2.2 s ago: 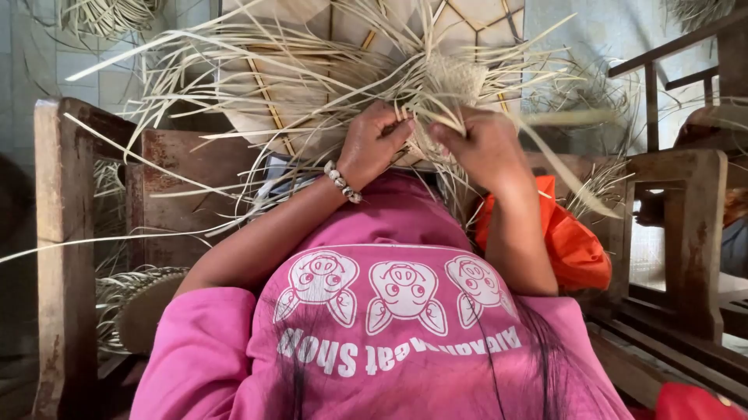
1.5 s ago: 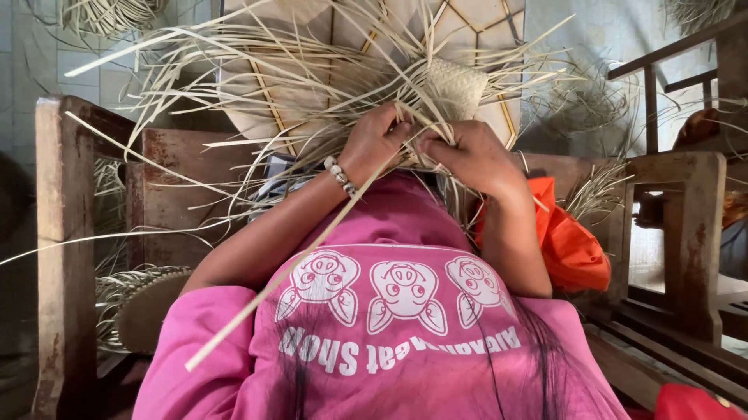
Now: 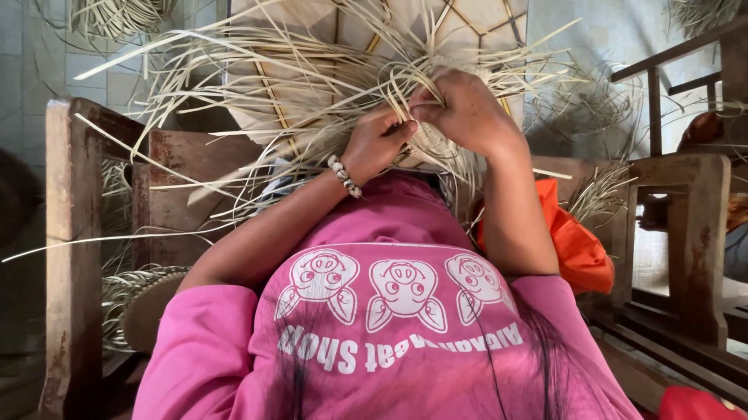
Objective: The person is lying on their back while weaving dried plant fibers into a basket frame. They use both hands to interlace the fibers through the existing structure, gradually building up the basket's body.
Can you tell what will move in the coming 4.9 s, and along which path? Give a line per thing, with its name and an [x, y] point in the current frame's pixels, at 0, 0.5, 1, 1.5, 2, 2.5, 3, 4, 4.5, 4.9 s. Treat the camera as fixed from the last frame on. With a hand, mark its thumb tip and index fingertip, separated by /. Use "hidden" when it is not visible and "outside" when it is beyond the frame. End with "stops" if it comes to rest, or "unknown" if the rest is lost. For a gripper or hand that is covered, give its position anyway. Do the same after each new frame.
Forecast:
partly woven straw basket with loose fibers: [435, 117] [432, 114] [441, 113] [447, 100] [446, 103] [433, 116] [431, 120] [441, 99] [433, 105] [427, 114]
left hand: [415, 123]/[396, 140] [418, 126]/[414, 133] [414, 113]/[411, 132] [418, 110]/[418, 121] [408, 116]/[416, 98] [409, 106]/[418, 108] [415, 123]/[420, 119] [398, 90]/[402, 93] [380, 102]/[370, 112] [374, 131]/[387, 133]
right hand: [414, 109]/[414, 111] [429, 60]/[424, 59] [468, 118]/[462, 99] [445, 152]/[448, 140] [430, 141]/[431, 145] [423, 103]/[416, 101] [416, 58]/[404, 54] [418, 161]/[425, 169] [432, 121]/[432, 127] [413, 100]/[400, 91]

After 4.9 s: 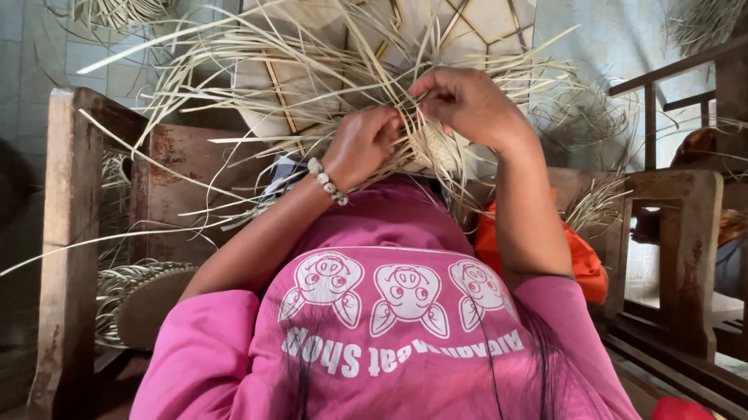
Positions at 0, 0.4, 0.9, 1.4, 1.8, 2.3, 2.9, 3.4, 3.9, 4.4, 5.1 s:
left hand: [383, 136]/[396, 138] [407, 129]/[420, 121] [410, 98]/[395, 110] [429, 152]/[434, 133] [395, 139]/[425, 87] [330, 84]/outside [405, 120]/[403, 114] [290, 22]/[294, 21] [352, 34]/[363, 37] [409, 102]/[411, 105] [406, 100]/[388, 116]
right hand: [424, 107]/[412, 97] [440, 117]/[420, 108] [424, 114]/[414, 107] [414, 104]/[419, 92] [427, 99]/[433, 96] [414, 113]/[412, 114] [411, 116]/[410, 113] [417, 119]/[415, 126] [416, 116]/[414, 115] [423, 117]/[420, 113] [439, 99]/[431, 92]

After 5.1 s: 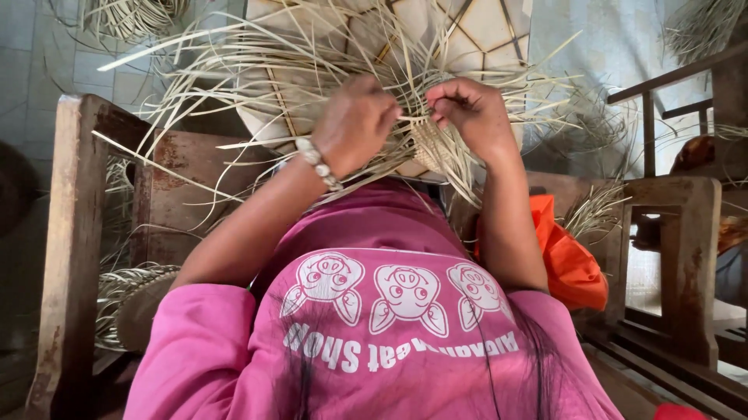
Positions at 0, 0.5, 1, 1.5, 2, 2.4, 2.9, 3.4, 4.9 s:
partly woven straw basket with loose fibers: [439, 124] [441, 126] [442, 132] [440, 137] [442, 139] [443, 143] [441, 144] [439, 145] [442, 137]
left hand: [403, 105]/[386, 121] [403, 130]/[406, 127] [412, 139]/[408, 147] [409, 141]/[410, 146] [407, 148]/[410, 147] [410, 152]/[413, 150] [410, 150]/[413, 150] [400, 151]/[407, 151] [413, 142]/[411, 143]
right hand: [435, 104]/[428, 98] [415, 113]/[406, 95] [415, 119]/[420, 123] [408, 123]/[416, 126] [409, 129]/[418, 132] [408, 140]/[412, 134] [402, 133]/[406, 125] [401, 141]/[414, 141] [409, 134]/[408, 128]

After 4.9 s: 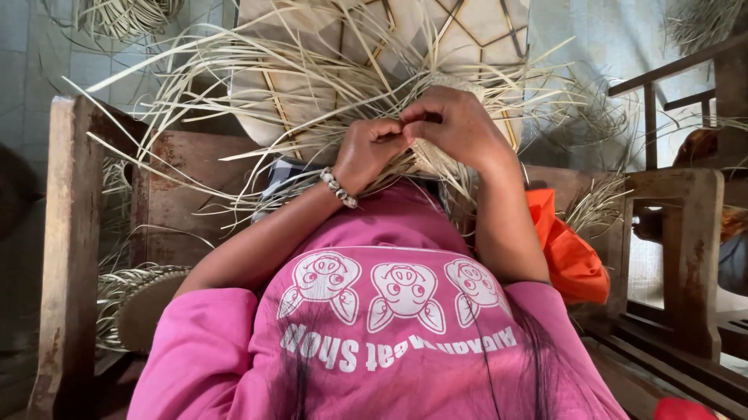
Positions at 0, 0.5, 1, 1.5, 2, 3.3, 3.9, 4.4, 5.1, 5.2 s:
partly woven straw basket with loose fibers: [437, 131] [436, 129] [442, 112] [445, 112] [448, 109] [439, 123] [445, 108] [447, 108] [443, 119] [440, 120]
left hand: [408, 137]/[407, 137] [410, 137]/[411, 135] [407, 127]/[414, 130] [409, 127]/[416, 126] [415, 126]/[417, 123] [413, 136]/[414, 135] [414, 127]/[413, 124] [412, 132]/[414, 130] stops
right hand: [403, 128]/[403, 122] [404, 123]/[401, 124] [421, 151]/[423, 148] [432, 145]/[436, 135] [414, 148]/[423, 145] [413, 131]/[413, 118] [422, 175]/[426, 171] [418, 157]/[426, 150] [429, 118]/[418, 113] [425, 113]/[411, 110]

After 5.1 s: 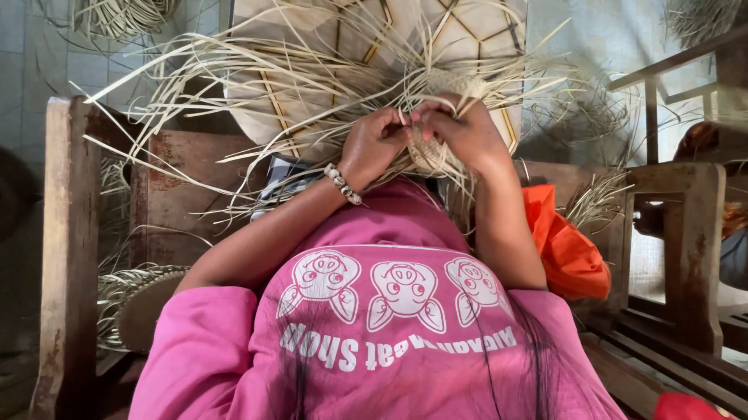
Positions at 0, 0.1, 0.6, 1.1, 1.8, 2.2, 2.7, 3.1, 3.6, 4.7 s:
partly woven straw basket with loose fibers: [439, 119] [436, 119] [438, 121] [438, 117] [457, 100] [461, 89] [455, 105] [450, 109] [454, 95] [450, 110]
left hand: [405, 129]/[405, 132] [409, 130]/[406, 130] [415, 128]/[410, 135] [410, 123]/[413, 124] [424, 105]/[428, 106] [423, 108]/[428, 106] [427, 116]/[424, 114] [424, 113]/[415, 126] [423, 111]/[416, 107] [424, 115]/[429, 110]
right hand: [426, 118]/[415, 113] [422, 113]/[408, 110] [423, 115]/[420, 110] [443, 119]/[441, 121] [474, 107]/[476, 104] [442, 133]/[448, 151] [436, 99]/[427, 99] [436, 104]/[432, 97] [445, 127]/[438, 133] [441, 107]/[429, 112]

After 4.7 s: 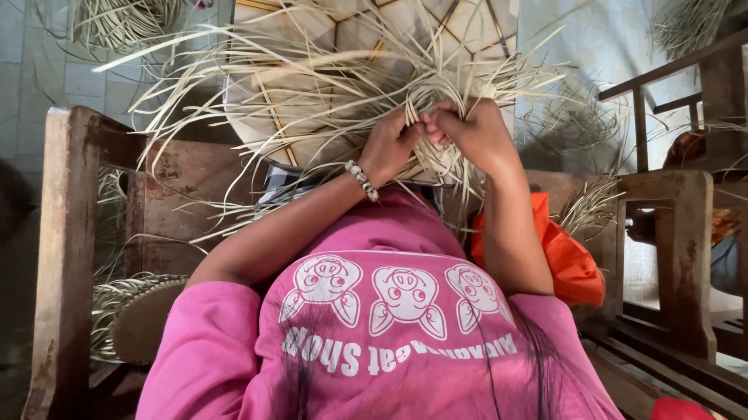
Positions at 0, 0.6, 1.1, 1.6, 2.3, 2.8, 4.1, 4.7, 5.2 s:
partly woven straw basket with loose fibers: [444, 119] [451, 116] [448, 112] [438, 99] [437, 105] [434, 112] [426, 110] [437, 101] [428, 107]
left hand: [419, 124]/[424, 119] [426, 126]/[411, 141] [418, 109]/[405, 126] [355, 89]/[363, 104] [395, 123]/[392, 125] [392, 123]/[393, 118] [367, 96]/[381, 82] [400, 145]/[405, 128] [412, 143]/[418, 134]
right hand: [435, 116]/[423, 120] [497, 54]/outside [444, 164]/[444, 170] [434, 182]/[440, 163] [426, 123]/[423, 119] [423, 112]/[416, 116] [409, 107]/[410, 115] [340, 185]/[339, 179] [401, 114]/[392, 105]

